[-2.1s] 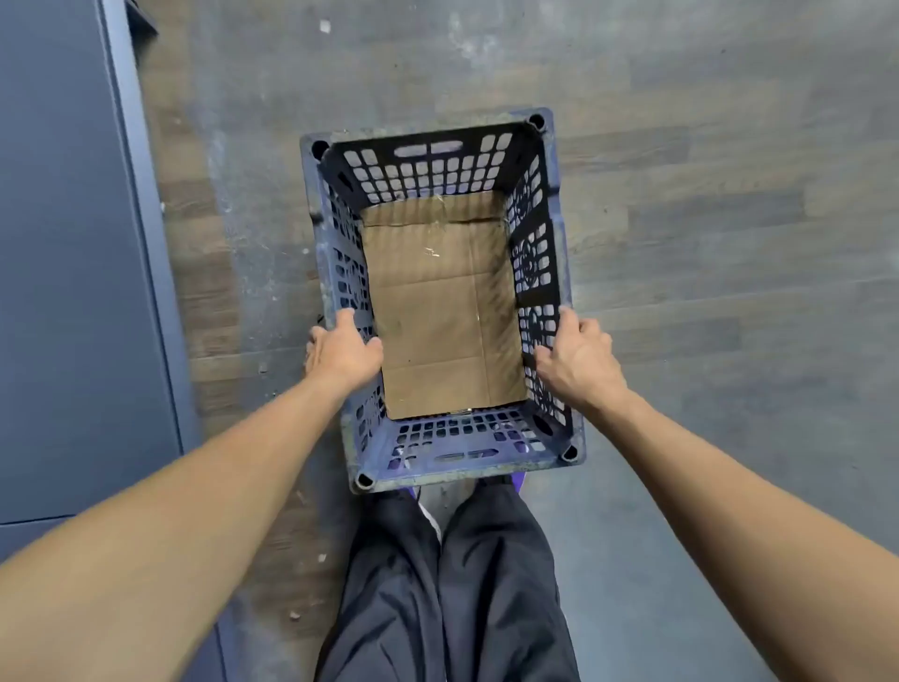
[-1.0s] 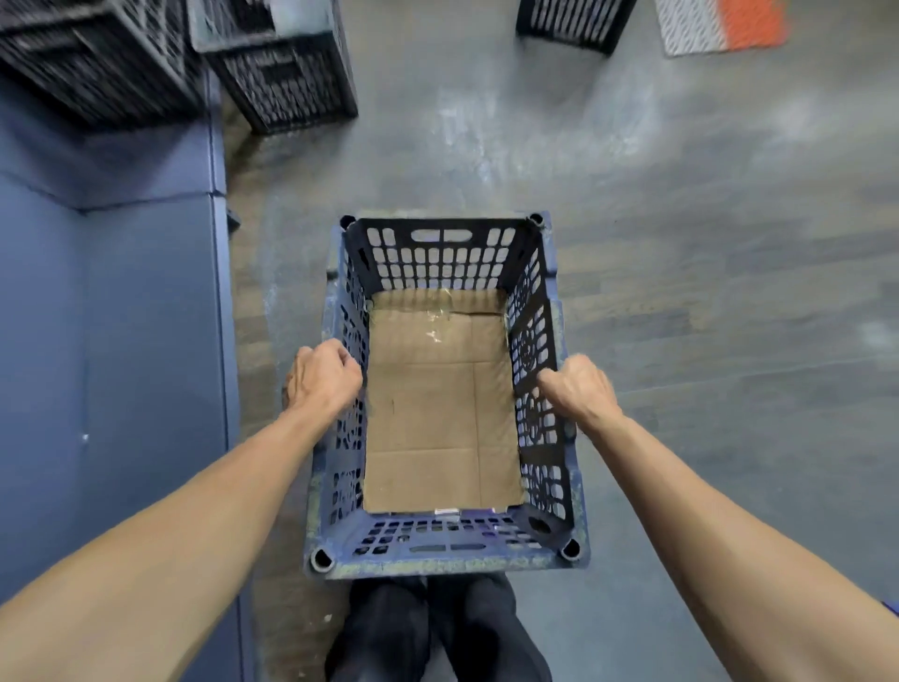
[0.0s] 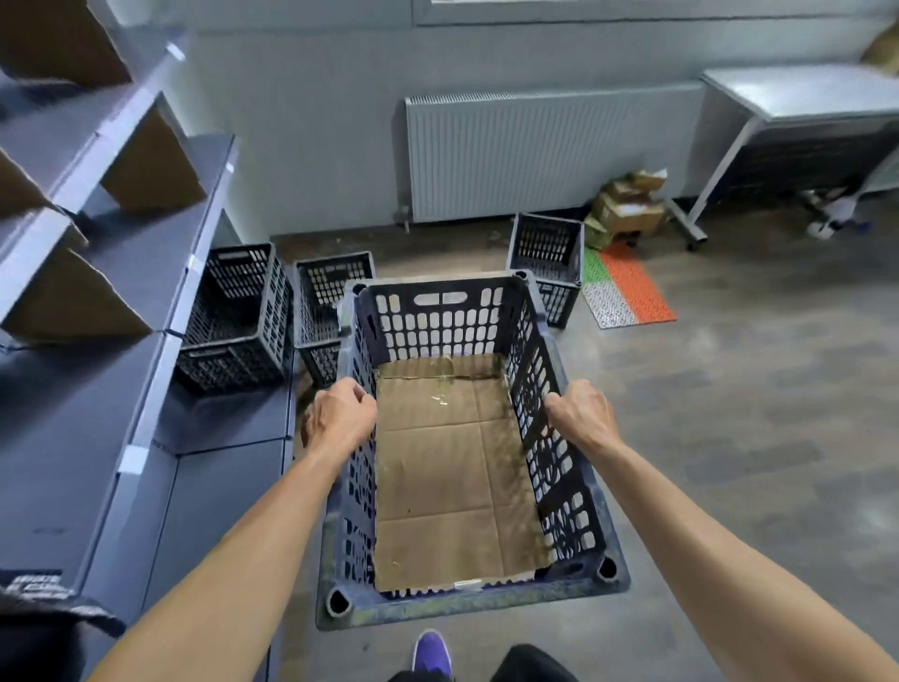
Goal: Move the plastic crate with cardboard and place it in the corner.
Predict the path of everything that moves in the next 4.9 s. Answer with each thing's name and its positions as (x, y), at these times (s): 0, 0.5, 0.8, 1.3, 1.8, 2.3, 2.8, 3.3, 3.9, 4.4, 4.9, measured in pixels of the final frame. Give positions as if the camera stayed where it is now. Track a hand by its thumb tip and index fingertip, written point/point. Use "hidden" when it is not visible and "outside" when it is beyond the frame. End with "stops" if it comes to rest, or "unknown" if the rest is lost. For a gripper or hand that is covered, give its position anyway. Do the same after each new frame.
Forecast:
blue plastic crate lined with cardboard: (457, 450) (461, 362) (486, 301) (477, 236) (442, 186) (443, 151) (437, 127) (402, 111) (381, 93) (369, 82) (339, 92)
left hand: (361, 398)/(365, 406) (369, 323)/(369, 332) (392, 279)/(391, 289) (389, 222)/(388, 231) (373, 179)/(372, 184) (375, 147)/(376, 151) (370, 130)/(371, 135) (345, 121)/(346, 126) (331, 109)/(332, 113) (326, 101)/(328, 102) (310, 123)/(312, 126)
right hand: (556, 404)/(561, 415) (544, 321)/(552, 327) (550, 266)/(556, 269) (533, 207)/(542, 210) (500, 168)/(505, 168) (486, 130)/(489, 137) (470, 104)/(476, 105) (434, 94)/(439, 94) (399, 81)/(408, 81) (373, 70)/(382, 74) (340, 79)/(349, 90)

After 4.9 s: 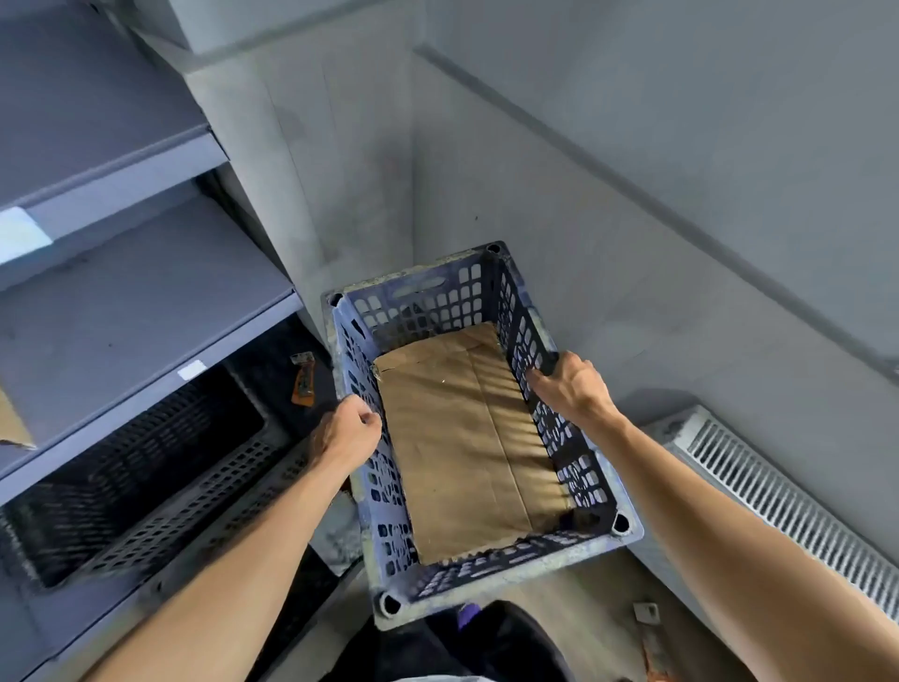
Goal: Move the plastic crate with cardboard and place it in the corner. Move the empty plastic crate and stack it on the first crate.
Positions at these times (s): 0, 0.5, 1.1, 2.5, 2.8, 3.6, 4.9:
blue plastic crate lined with cardboard: (464, 429) (460, 422) (459, 425) (440, 413) (441, 413) (435, 402) (435, 402)
left hand: (371, 410)/(368, 421) (392, 406)/(386, 415) (415, 409)/(410, 415) (418, 415)/(409, 415) (421, 419)/(401, 411) (431, 466)/(419, 457) outside
right hand: (528, 370)/(546, 382) (517, 350)/(523, 352) (505, 359)/(514, 356) (473, 371)/(481, 354) (477, 383)/(482, 359) (461, 438)/(460, 429) outside

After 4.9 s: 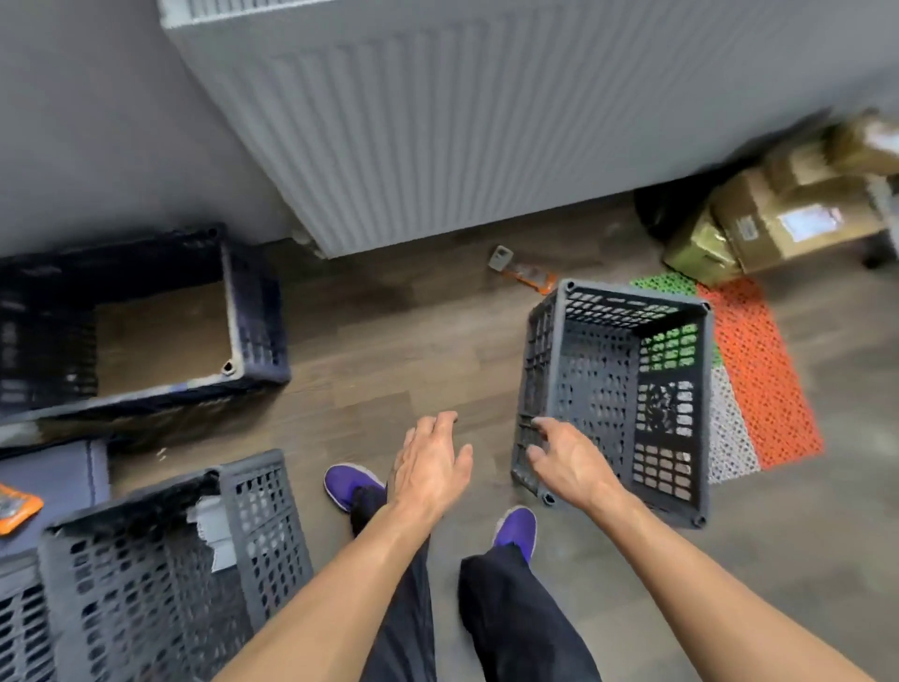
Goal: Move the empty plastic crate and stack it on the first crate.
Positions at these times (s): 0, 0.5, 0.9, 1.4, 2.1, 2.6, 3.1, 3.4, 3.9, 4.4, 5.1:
empty dark gray plastic crate: (618, 398) (618, 398) (618, 398) (618, 398) (622, 393) (610, 392) (540, 411) (460, 426) (296, 416) (217, 376) (101, 331)
left hand: (468, 441)/(453, 410) (600, 422)/(582, 393) (587, 387)/(568, 372) (576, 395)/(552, 380) (559, 384)/(550, 373) (540, 386)/(528, 382) (457, 447)/(440, 452) (360, 480)/(345, 495) (168, 497)/(151, 518) (86, 482)/(76, 507) outside
right hand: (533, 449)/(536, 421) (669, 458)/(671, 438) (670, 442)/(675, 428) (703, 442)/(703, 430) (700, 426)/(715, 418) (707, 409)/(720, 407) (639, 366)/(642, 352) (553, 344)/(552, 336) (368, 300)/(367, 291) (251, 241)/(245, 231) (90, 200)/(94, 188)

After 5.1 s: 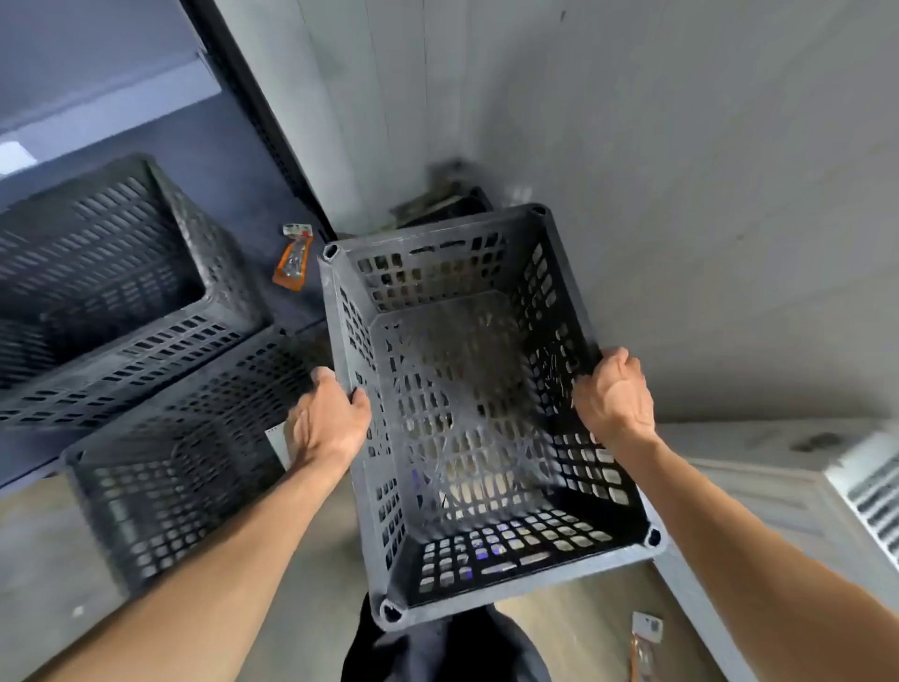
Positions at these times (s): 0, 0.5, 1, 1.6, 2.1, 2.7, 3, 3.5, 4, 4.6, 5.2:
empty dark gray plastic crate: (475, 411) (468, 320) (475, 268) (472, 242) (482, 245) (475, 245) (471, 248) (472, 248) (466, 244) (461, 260) (495, 289)
left hand: (355, 385)/(330, 391) (362, 305)/(338, 308) (377, 266)/(354, 276) (368, 247)/(348, 258) (379, 246)/(359, 253) (374, 252)/(357, 259) (368, 266)/(356, 264) (377, 264)/(354, 264) (433, 350)/(408, 358) (434, 374)/(417, 395) (438, 379)/(436, 393)
right hand: (597, 380)/(607, 368) (575, 286)/(588, 272) (574, 225)/(584, 212) (575, 212)/(579, 211) (581, 212)/(584, 202) (570, 210)/(570, 206) (568, 206)/(568, 199) (559, 236)/(574, 194) (500, 335)/(498, 320) (475, 398)/(478, 392) (506, 390)/(489, 379)

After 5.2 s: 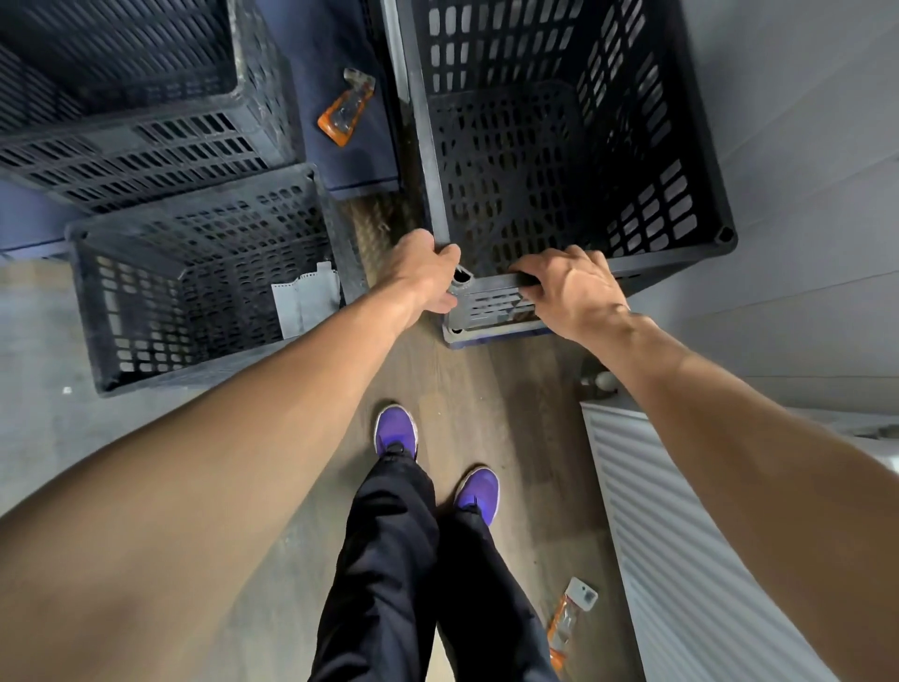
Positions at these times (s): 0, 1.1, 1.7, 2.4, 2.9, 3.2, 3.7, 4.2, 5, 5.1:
empty dark gray plastic crate: (555, 148) (539, 129) (531, 143) (531, 156) (527, 160) (527, 161) (526, 159) (526, 156) (537, 151) (538, 149)
left hand: (453, 241)/(446, 258) (454, 261)/(439, 260) (460, 264)/(456, 255) (463, 306)/(464, 288) (460, 291)/(457, 281) (458, 297)/(451, 282) (451, 295)/(456, 290) (464, 280)/(409, 260) (539, 307)/(519, 296) (538, 309)/(519, 296)
right hand: (525, 279)/(511, 265) (493, 298)/(505, 270) (594, 239)/(603, 212) (677, 253)/(684, 209) (681, 258)/(668, 216) (686, 257)/(668, 222) (678, 269)/(663, 232) (661, 263)/(664, 253) (590, 302)/(599, 289) (591, 303)/(599, 282)

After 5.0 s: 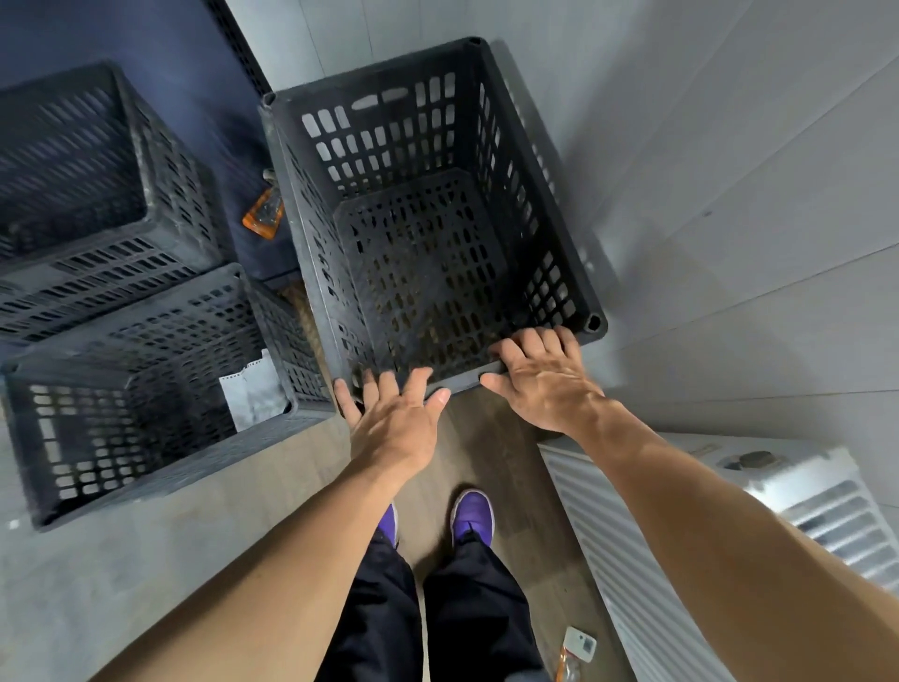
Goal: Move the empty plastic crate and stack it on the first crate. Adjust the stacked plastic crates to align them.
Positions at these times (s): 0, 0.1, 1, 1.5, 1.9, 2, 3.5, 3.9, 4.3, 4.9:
empty dark gray plastic crate: (426, 232) (426, 229) (427, 252) (427, 252) (427, 252) (427, 252) (406, 300) (401, 308) (376, 331) (357, 345)
left hand: (437, 382)/(425, 370) (438, 383)/(425, 369) (344, 557)/(358, 492) (298, 569)/(302, 507) (264, 538)/(279, 490) (270, 505)/(287, 467) (398, 419)/(394, 393) (398, 421)/(382, 378) (384, 420)/(346, 364) (396, 413)/(381, 362)
right hand: (484, 368)/(497, 351) (485, 369)/(496, 345) (390, 503)/(397, 430) (315, 574)/(343, 513) (298, 525)/(323, 498) (307, 499)/(330, 479) (401, 415)/(414, 412) (398, 416)/(429, 407) (387, 411)/(416, 401) (409, 421)/(440, 400)

